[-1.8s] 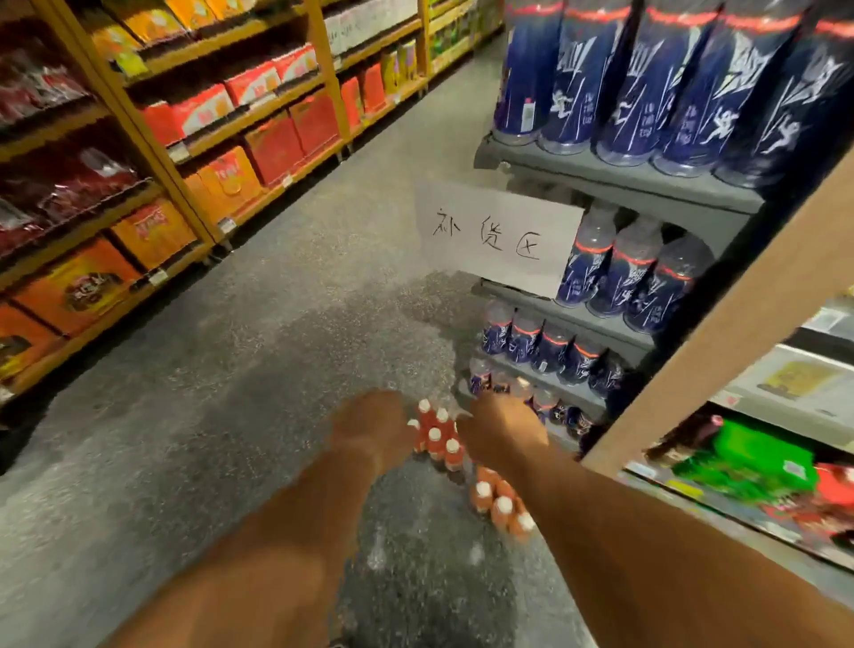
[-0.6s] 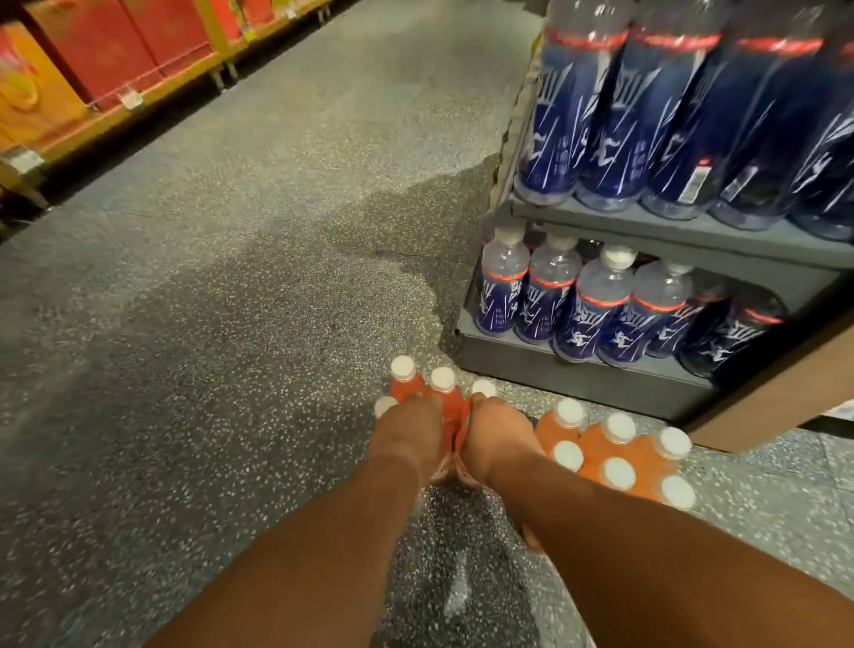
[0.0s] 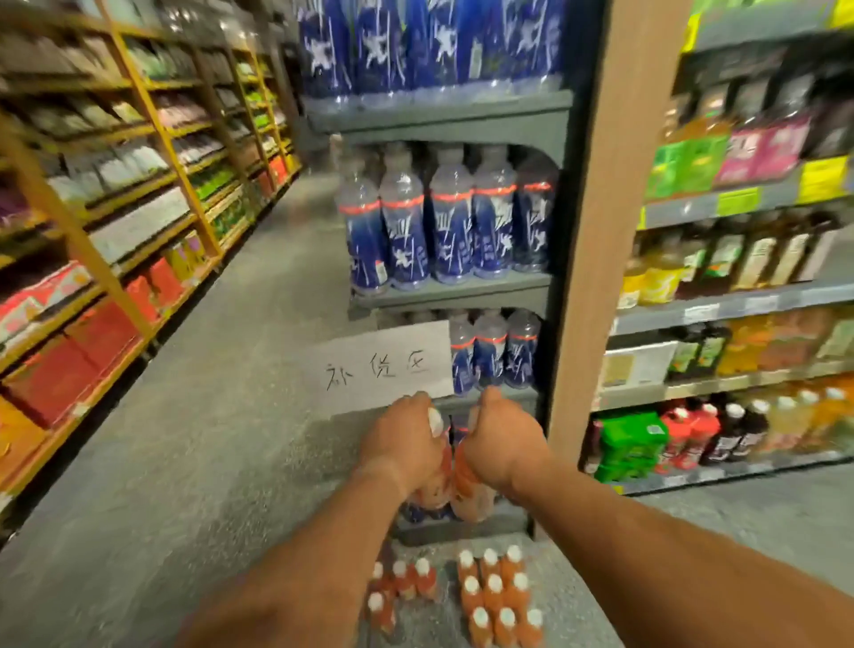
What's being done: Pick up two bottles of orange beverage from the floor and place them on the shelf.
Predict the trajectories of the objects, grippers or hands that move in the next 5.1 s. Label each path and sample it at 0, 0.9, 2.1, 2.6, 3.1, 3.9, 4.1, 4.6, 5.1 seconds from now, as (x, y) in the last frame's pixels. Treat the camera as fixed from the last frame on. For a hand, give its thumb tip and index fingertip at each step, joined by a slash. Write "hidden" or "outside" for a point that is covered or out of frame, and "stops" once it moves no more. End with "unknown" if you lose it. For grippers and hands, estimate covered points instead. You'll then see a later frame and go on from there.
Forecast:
pinkish-orange drink bottle with white cap: (432, 474) outside outside outside outside outside outside outside outside
pinkish-orange drink bottle with white cap: (470, 481) hidden outside outside outside outside outside outside outside
left hand: (441, 435)/(432, 418) outside outside outside outside outside outside outside outside

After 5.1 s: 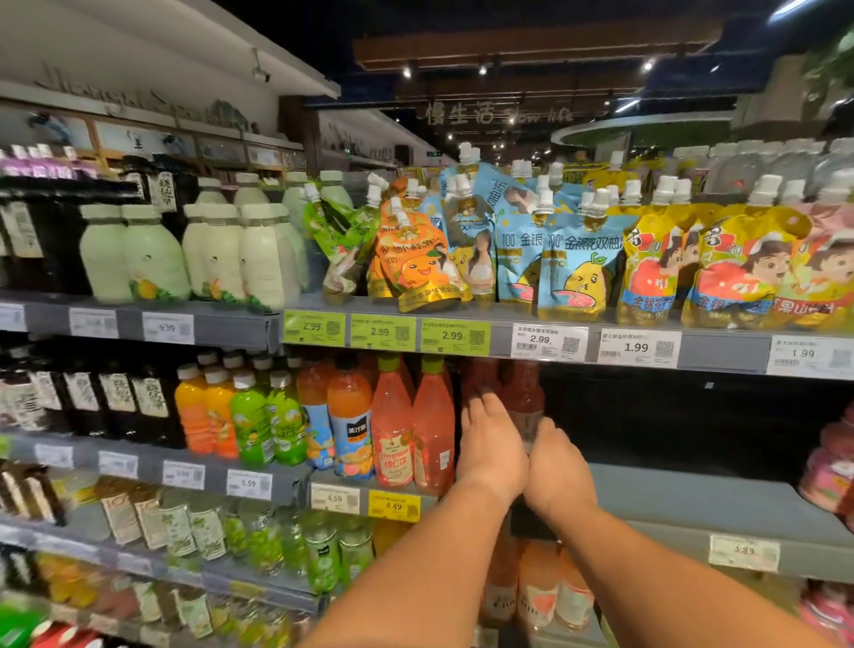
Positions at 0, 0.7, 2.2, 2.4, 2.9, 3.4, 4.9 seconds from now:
left hand: (508, 436)/(489, 403) outside outside outside outside outside outside
right hand: (528, 448)/(534, 443) outside outside outside outside outside outside

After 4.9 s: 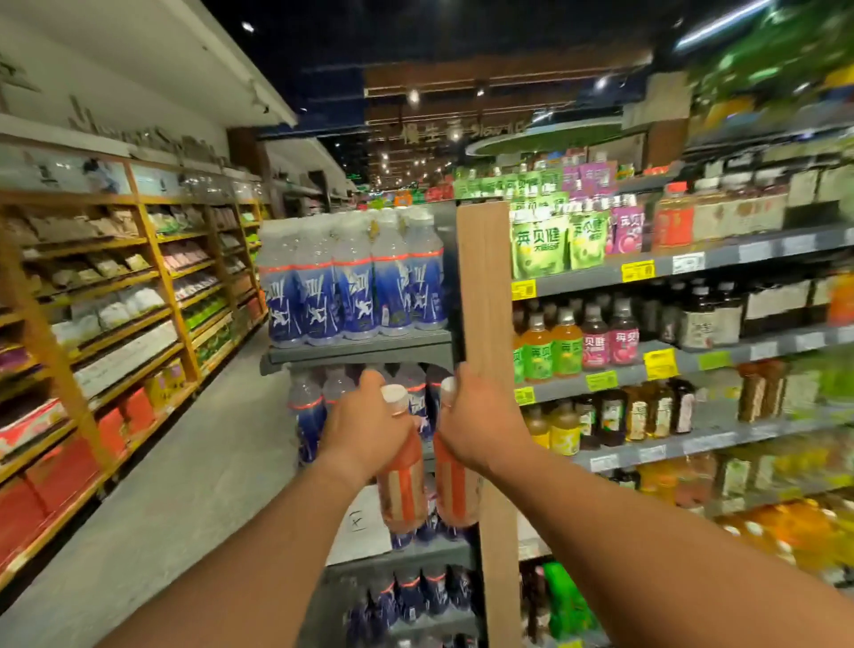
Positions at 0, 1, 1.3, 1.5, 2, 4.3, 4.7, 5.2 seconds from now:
pinkish-orange drink bottle with white cap: (402, 468) outside outside outside outside outside outside outside
pinkish-orange drink bottle with white cap: (455, 468) outside outside outside outside outside outside outside
left hand: (413, 413)/(388, 392) outside outside outside outside outside outside outside
right hand: (442, 400)/(453, 385) outside outside outside outside outside outside outside

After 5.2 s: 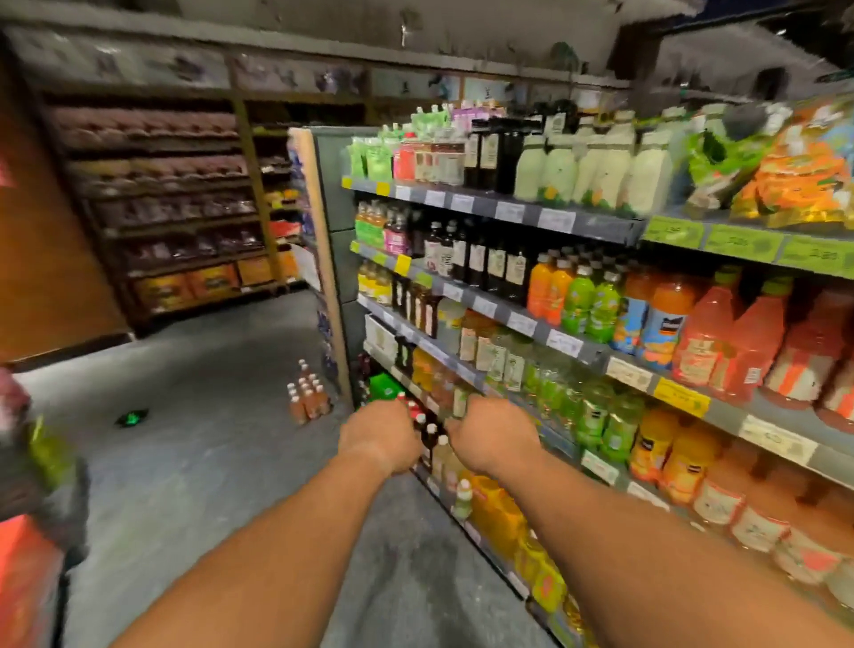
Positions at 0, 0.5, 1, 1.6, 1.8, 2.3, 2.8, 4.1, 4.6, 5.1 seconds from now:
pinkish-orange drink bottle with white cap: hidden hidden (294, 367) (294, 367) (294, 367) (294, 367) (293, 370) (227, 217) (221, 205) (247, 249)
pinkish-orange drink bottle with white cap: hidden hidden (298, 376) (298, 376) (298, 376) (298, 376) (294, 373) (228, 221) (222, 216) (226, 264)
left hand: (417, 426)/(403, 426) (200, 366)/(202, 370) (210, 306)/(210, 308) (220, 288)/(220, 291) (231, 292)/(229, 293) (271, 339)/(278, 336) (293, 364)/(298, 363) (239, 207)/(241, 204) (232, 192)/(232, 185) (257, 228)/(266, 221)
right hand: (448, 413)/(467, 420) (254, 362)/(265, 369) (238, 291)/(249, 301) (240, 290)/(245, 295) (249, 295)/(250, 299) (276, 339)/(280, 343) (297, 363)/(295, 368) (233, 202)/(240, 201) (224, 190)/(230, 187) (235, 229)/(238, 228)

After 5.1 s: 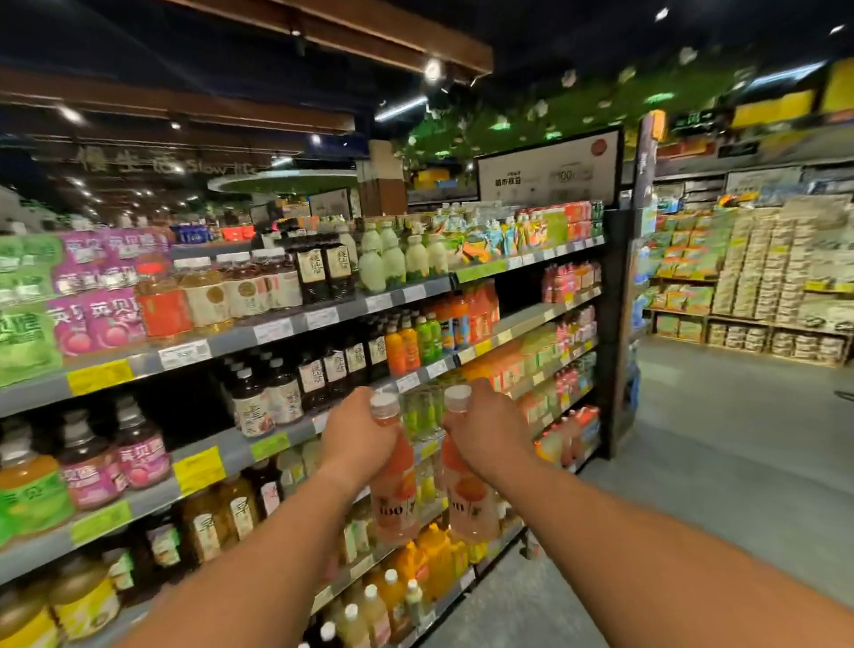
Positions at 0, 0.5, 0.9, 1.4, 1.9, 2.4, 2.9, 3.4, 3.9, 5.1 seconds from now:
pinkish-orange drink bottle with white cap: (392, 474) (516, 360) (551, 329) (537, 299) (524, 286) (515, 294) (515, 294) (523, 284) hidden hidden
pinkish-orange drink bottle with white cap: (468, 474) (566, 362) (585, 328) (556, 297) (531, 284) (518, 295) (519, 295) (530, 277) hidden hidden
left hand: (399, 417)/(385, 403) (516, 327)/(509, 326) (545, 306)/(539, 303) (532, 286)/(523, 282) (517, 284)/(511, 280) (503, 286)/(496, 289) (504, 290)/(495, 288) (518, 304)/(513, 308) (609, 430)/(593, 444) outside
right hand: (446, 412)/(465, 395) (549, 329)/(563, 322) (568, 306)/(578, 302) (545, 283)/(551, 278) (522, 280)/(525, 275) (504, 285)/(507, 290) (505, 287)/(507, 290) (528, 289)/(526, 290) (600, 398)/(585, 405) outside

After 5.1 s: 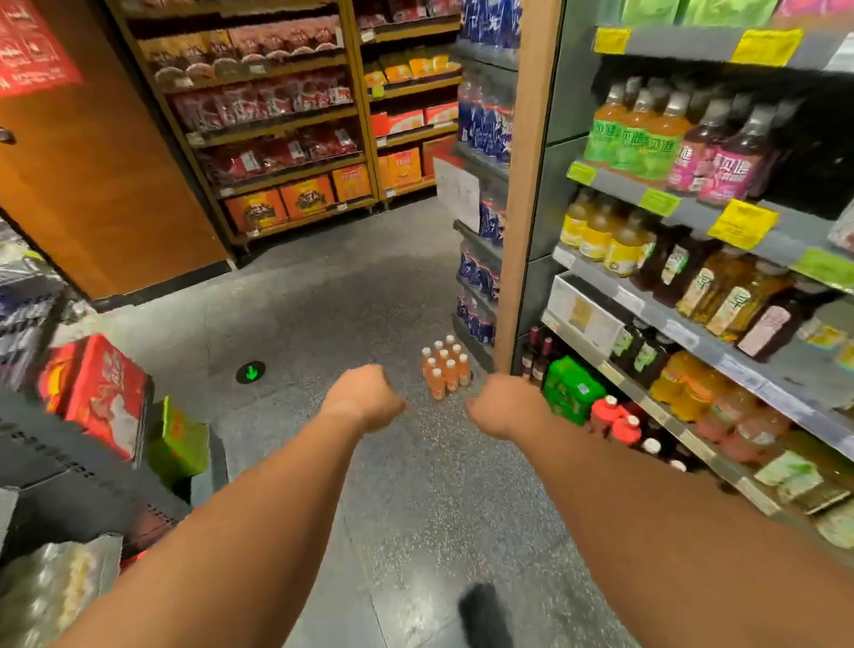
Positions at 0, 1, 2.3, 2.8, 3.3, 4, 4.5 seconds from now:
orange drink bottle with white cap: (431, 371) (431, 371) (425, 349) (424, 221) (449, 136) (821, 336) hidden
orange drink bottle with white cap: (438, 383) (438, 383) (439, 360) (448, 230) (471, 169) outside hidden
left hand: (396, 398)/(382, 408) (394, 316)/(394, 312) (431, 349)/(431, 344) (435, 223)/(435, 216) (476, 138)/(466, 130) outside unknown
right hand: (479, 387)/(479, 371) (412, 319)/(420, 321) (428, 358)/(439, 358) (438, 224)/(451, 221) (468, 132)/(486, 145) outside unknown

